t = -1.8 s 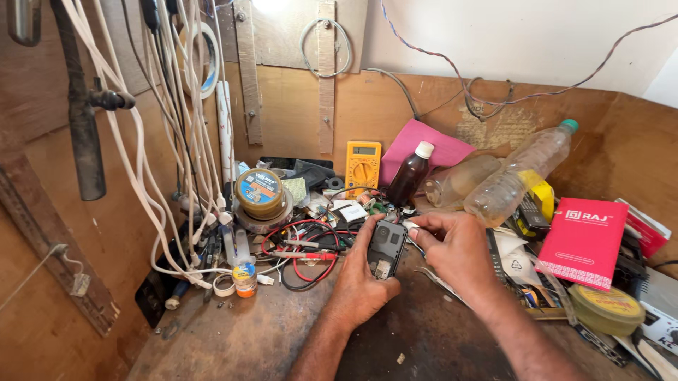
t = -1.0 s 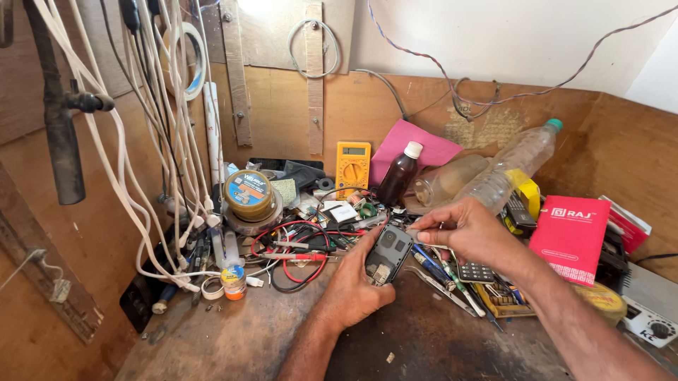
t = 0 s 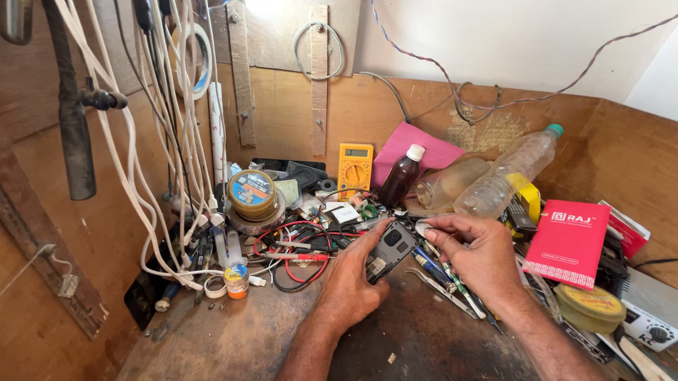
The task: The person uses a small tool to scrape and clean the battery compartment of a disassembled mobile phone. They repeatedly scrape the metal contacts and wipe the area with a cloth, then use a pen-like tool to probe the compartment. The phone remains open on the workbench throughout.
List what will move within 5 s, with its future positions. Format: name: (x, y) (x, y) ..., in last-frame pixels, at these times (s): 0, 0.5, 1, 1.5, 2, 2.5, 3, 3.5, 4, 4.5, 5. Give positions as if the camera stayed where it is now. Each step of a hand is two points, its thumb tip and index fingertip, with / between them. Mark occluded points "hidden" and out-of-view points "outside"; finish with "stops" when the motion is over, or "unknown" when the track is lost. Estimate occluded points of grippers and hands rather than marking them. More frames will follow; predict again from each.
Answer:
dark grey opened mobile phone: (389, 252) (389, 251) (389, 251) (390, 251) (393, 257) (396, 260) (392, 260) (391, 262) (378, 251) (362, 262) (370, 279)
flat metal pry tool with blue and yellow label: (436, 238) (427, 238) (430, 240) (428, 242) (444, 252) (435, 238) (431, 240) (431, 236) (416, 301) (438, 315) (438, 315)
left hand: (381, 284)/(385, 216) (382, 287)/(386, 217) (381, 286)/(387, 215) (380, 284)/(388, 217) (381, 290)/(394, 222) (381, 294)/(400, 225) (381, 295)/(395, 228) (379, 295)/(395, 231) (380, 280)/(370, 218) (384, 265)/(354, 232) (374, 251)/(371, 238)
right hand: (430, 234)/(425, 222) (416, 233)/(416, 218) (418, 235)/(417, 221) (419, 237)/(416, 224) (423, 237)/(418, 232) (425, 237)/(417, 228) (422, 237)/(420, 234) (434, 233)/(420, 227) (412, 297)/(412, 288) (459, 272)/(462, 265) (421, 257)/(437, 258)

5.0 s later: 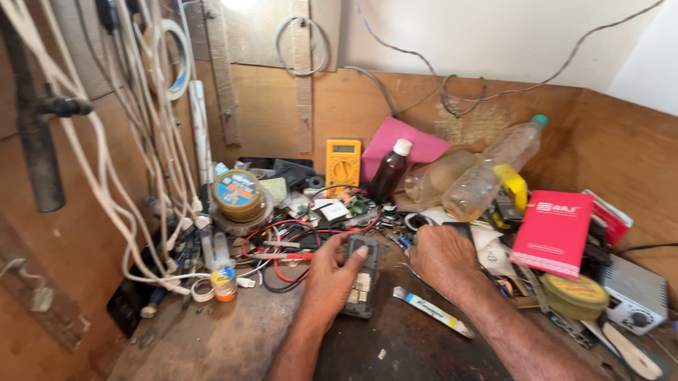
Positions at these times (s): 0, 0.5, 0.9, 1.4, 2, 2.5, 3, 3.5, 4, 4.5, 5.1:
blue precision screwdriver: (405, 244) (414, 227) (391, 209) (374, 219) (377, 221) (411, 199) (419, 230) (408, 215) (394, 218) (392, 222) (398, 228)
left hand: (363, 250)/(360, 236) (368, 253)/(370, 244) (370, 253)/(371, 242) (368, 257)/(368, 239) (372, 258)/(372, 244) (363, 250)/(366, 243) (363, 250)/(367, 235) (366, 258)/(364, 242) (368, 261)/(369, 244) (367, 258)/(366, 242) (364, 259)/(361, 241)
right hand: (411, 253)/(426, 254) (410, 236)/(421, 235) (389, 206)/(402, 183) (372, 220)/(385, 189) (375, 226)/(387, 187) (409, 213)/(422, 181) (431, 243)/(428, 228) (406, 215)/(430, 180) (388, 222)/(406, 193) (390, 221)/(398, 191) (400, 236)/(417, 200)

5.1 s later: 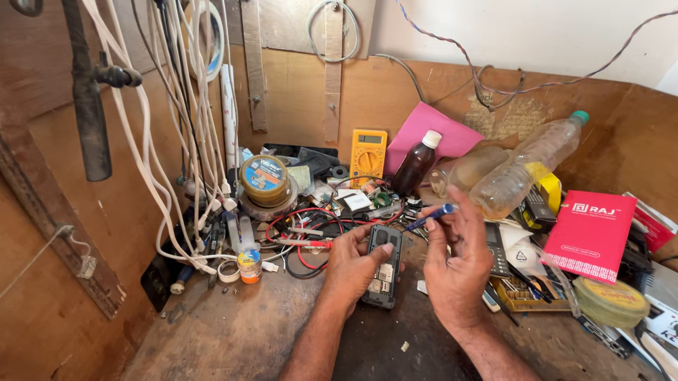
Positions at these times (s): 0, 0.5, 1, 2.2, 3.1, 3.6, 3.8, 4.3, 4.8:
dark grey opened mobile phone: (381, 267) (376, 265) (379, 264) (380, 266) (377, 272) (377, 264) (380, 262) (382, 257) (375, 254)
blue precision screwdriver: (429, 218) (432, 209) (421, 226) (396, 226) (383, 230) (397, 228) (442, 218) (525, 266) (530, 272)
left hand: (389, 249)/(386, 231) (383, 243)/(383, 234) (383, 248)/(385, 233) (386, 250)/(386, 228) (385, 251)/(385, 230) (388, 250)/(388, 230) (385, 245)/(384, 230) (381, 238)/(380, 230) (375, 236)/(378, 231)
right hand: (430, 227)/(451, 191) (428, 213)/(460, 177) (415, 230)/(438, 196) (390, 231)/(408, 196) (374, 234)/(393, 200) (393, 231)/(402, 193) (432, 232)/(459, 194) (527, 269)/(528, 254) (470, 286)/(475, 272)

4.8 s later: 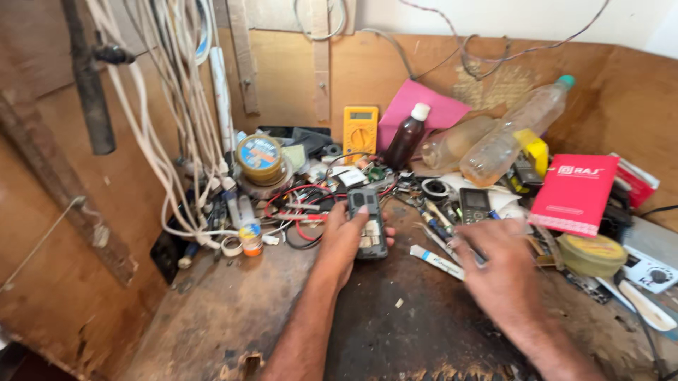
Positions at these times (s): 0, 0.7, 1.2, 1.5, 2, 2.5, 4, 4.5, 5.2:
flat metal pry tool with blue and yellow label: (440, 264) (414, 221) (411, 231) (406, 231) (391, 221) (396, 229) (411, 249) (413, 229) (416, 234)
left hand: (365, 206)/(369, 202) (372, 202)/(348, 188) (370, 199)/(338, 183) (369, 201)/(336, 184) (368, 203)/(335, 185) (370, 204)/(336, 186) (383, 215)/(345, 184) stops
right hand: (454, 244)/(459, 231) (405, 225)/(406, 215) (395, 230)/(397, 217) (393, 231)/(395, 218) (390, 235)/(391, 226) (392, 230)/(390, 221) (395, 235)/(389, 229) (398, 232)/(397, 221) (396, 240)/(392, 216)

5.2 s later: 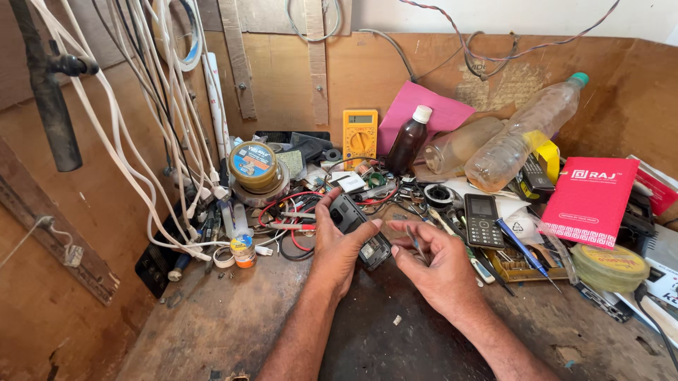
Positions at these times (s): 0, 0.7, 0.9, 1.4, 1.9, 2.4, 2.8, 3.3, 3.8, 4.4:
dark grey opened mobile phone: (359, 232) (360, 231) (360, 231) (363, 223) (387, 220) (385, 233) stops
flat metal pry tool with blue and yellow label: (416, 247) (407, 254) (406, 253) (435, 243) (452, 255) (427, 217) (410, 220) (409, 216) (404, 219) (399, 217)
left hand: (379, 224)/(339, 188) (380, 230)/(344, 184) (379, 228)/(341, 185) (370, 230)/(362, 203) (376, 221)/(371, 208) (376, 227)/(369, 194) (375, 228)/(369, 192) (374, 228)/(370, 192) stops
right hand: (396, 251)/(392, 224) (394, 255)/(392, 212) (395, 256)/(393, 215) (410, 238)/(410, 222) (419, 230)/(422, 232) (423, 213)/(424, 209) (403, 219)/(402, 204) (393, 216)/(391, 201) (390, 218)/(386, 205) (390, 215)/(385, 202)

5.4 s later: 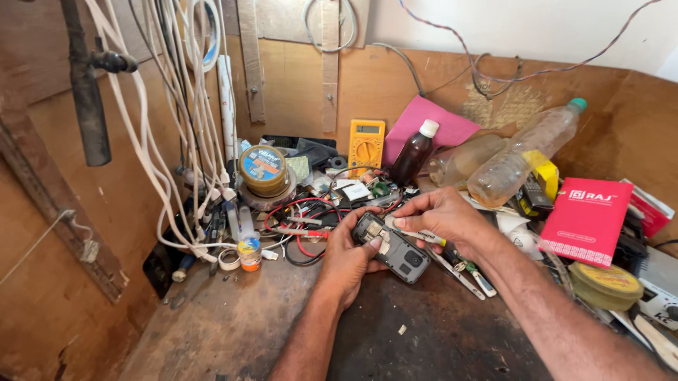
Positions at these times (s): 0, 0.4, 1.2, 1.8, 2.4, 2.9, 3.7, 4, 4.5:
dark grey opened mobile phone: (391, 248) (391, 260) (386, 257) (377, 249) (377, 249) (374, 248) (373, 237) (390, 233) (386, 246)
flat metal pry tool with blue and yellow label: (421, 234) (412, 238) (410, 239) (430, 264) (428, 265) (439, 280) (431, 267) (460, 264) (441, 254)
left hand: (382, 240)/(380, 212) (377, 217)/(380, 217) (371, 216)/(373, 218) (359, 213)/(356, 212) (359, 214)/(357, 213) (359, 213)/(356, 212) (346, 208)/(346, 209) (380, 218)/(373, 225) (392, 246)/(380, 215)
right hand: (398, 224)/(395, 220) (395, 232)/(395, 228) (402, 232)/(399, 227) (422, 258)/(423, 248) (419, 258)/(420, 247) (421, 257)/(418, 251) (404, 262)/(412, 256) (427, 237)/(432, 242) (437, 214)/(420, 236)

